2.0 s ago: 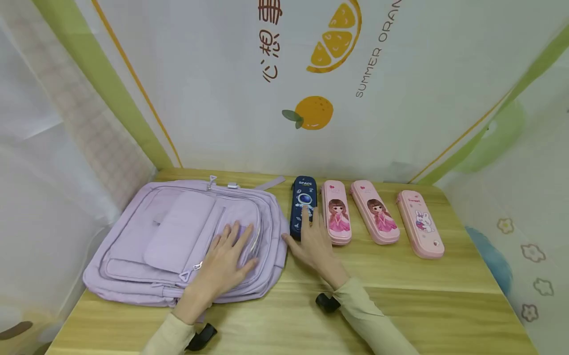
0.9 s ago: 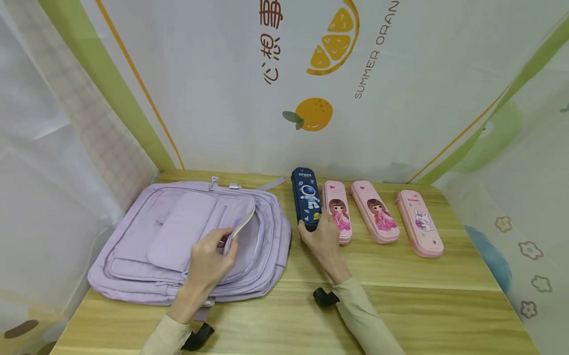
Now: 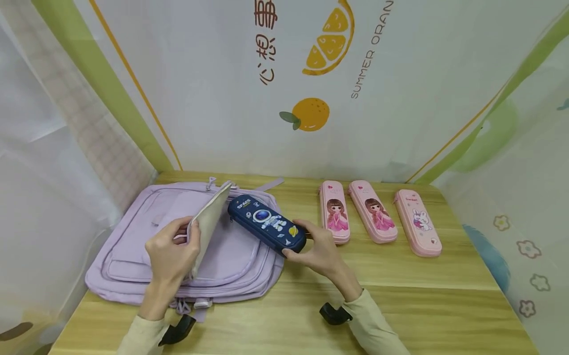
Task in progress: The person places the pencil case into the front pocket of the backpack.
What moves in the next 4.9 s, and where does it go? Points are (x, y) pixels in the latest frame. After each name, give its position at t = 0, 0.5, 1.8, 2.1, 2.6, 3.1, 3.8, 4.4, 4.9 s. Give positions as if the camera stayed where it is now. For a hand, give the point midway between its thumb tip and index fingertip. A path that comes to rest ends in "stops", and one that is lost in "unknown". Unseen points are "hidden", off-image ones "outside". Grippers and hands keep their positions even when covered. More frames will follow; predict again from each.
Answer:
navy astronaut pencil case: (267, 223) (240, 240) (214, 247) stops
left hand: (189, 220) (177, 215) (172, 213) (175, 212) (176, 214) (177, 215) stops
right hand: (285, 237) (262, 245) (226, 246) (229, 243) (239, 229) (266, 220) (310, 209) (330, 219) (332, 225)

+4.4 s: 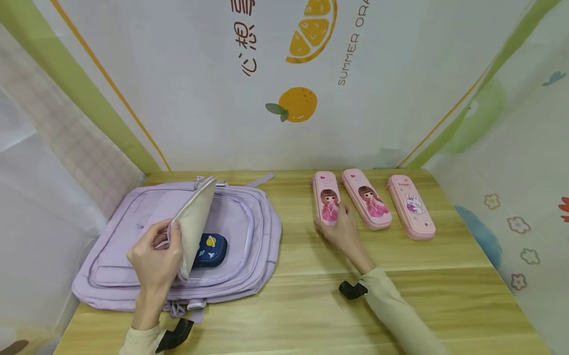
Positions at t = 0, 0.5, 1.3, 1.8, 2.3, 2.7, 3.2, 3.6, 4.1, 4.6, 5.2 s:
pink princess pencil case: (327, 198) (328, 199) (317, 196) (289, 196) (259, 211) (246, 222) (242, 219) (237, 215) (233, 213) (225, 215) (219, 217)
right hand: (324, 211) (326, 217) (320, 214) (296, 214) (273, 227) (264, 231) (261, 222) (257, 215) (248, 213) (241, 215) (233, 216)

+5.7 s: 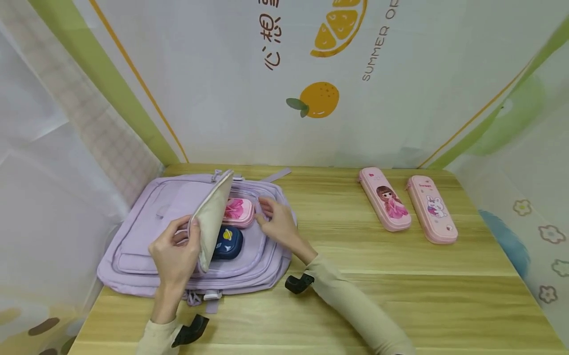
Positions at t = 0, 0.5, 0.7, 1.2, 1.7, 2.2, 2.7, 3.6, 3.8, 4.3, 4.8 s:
pink princess pencil case: (385, 198) (385, 198) (385, 198) (385, 198) (384, 195) (385, 195) (383, 195) (320, 195) (306, 199) (276, 217) (263, 226)
right hand: (253, 208) (293, 201) (304, 200) (346, 196) (388, 201) (393, 215) (392, 214) (338, 212) (326, 215) (304, 226) (296, 227)

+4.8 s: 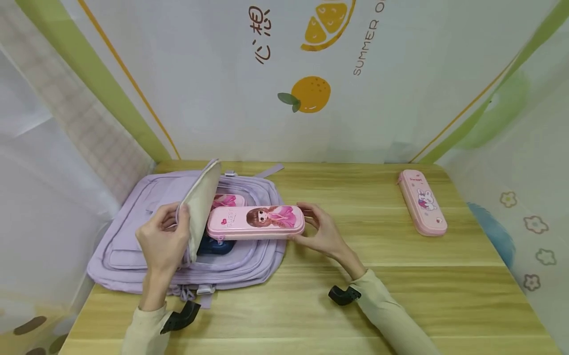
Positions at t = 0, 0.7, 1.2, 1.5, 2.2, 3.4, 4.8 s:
pink princess pencil case: (255, 221) (244, 222) (235, 224) (230, 224) (224, 226) stops
left hand: (179, 206) (181, 202) (181, 201) (183, 201) (187, 202) (186, 205) (190, 209)
right hand: (289, 222) (275, 221) (265, 224) (256, 226) (238, 228) (259, 216) (362, 196)

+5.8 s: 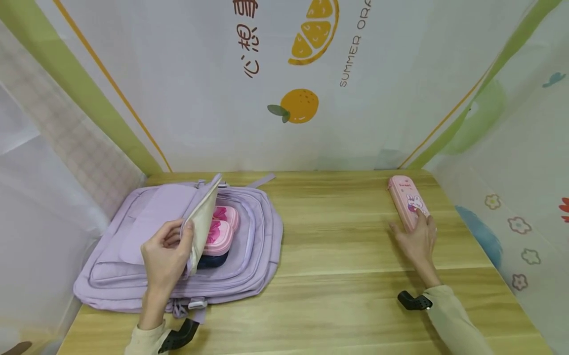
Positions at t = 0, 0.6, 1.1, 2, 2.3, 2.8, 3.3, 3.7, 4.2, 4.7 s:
pink bunny pencil case: (410, 203) (411, 206) (412, 206) (362, 197) (344, 196) (305, 198) (271, 209) (256, 209) (251, 206) (242, 205)
right hand: (403, 218) (414, 223) (421, 226) (377, 217) (360, 215) (327, 213) (298, 219) (286, 213) (284, 209) (268, 208)

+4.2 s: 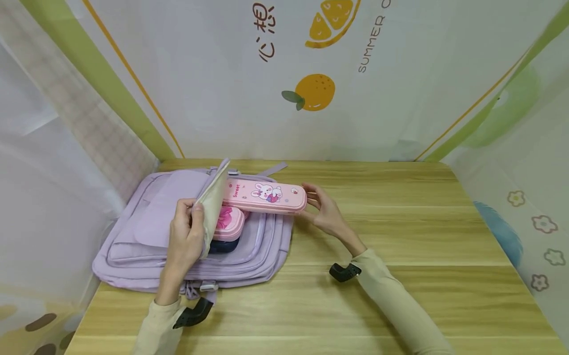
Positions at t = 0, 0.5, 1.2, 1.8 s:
pink bunny pencil case: (263, 196) (255, 195) (243, 195) (240, 194)
right hand: (295, 200) (279, 198) (262, 201) (248, 198)

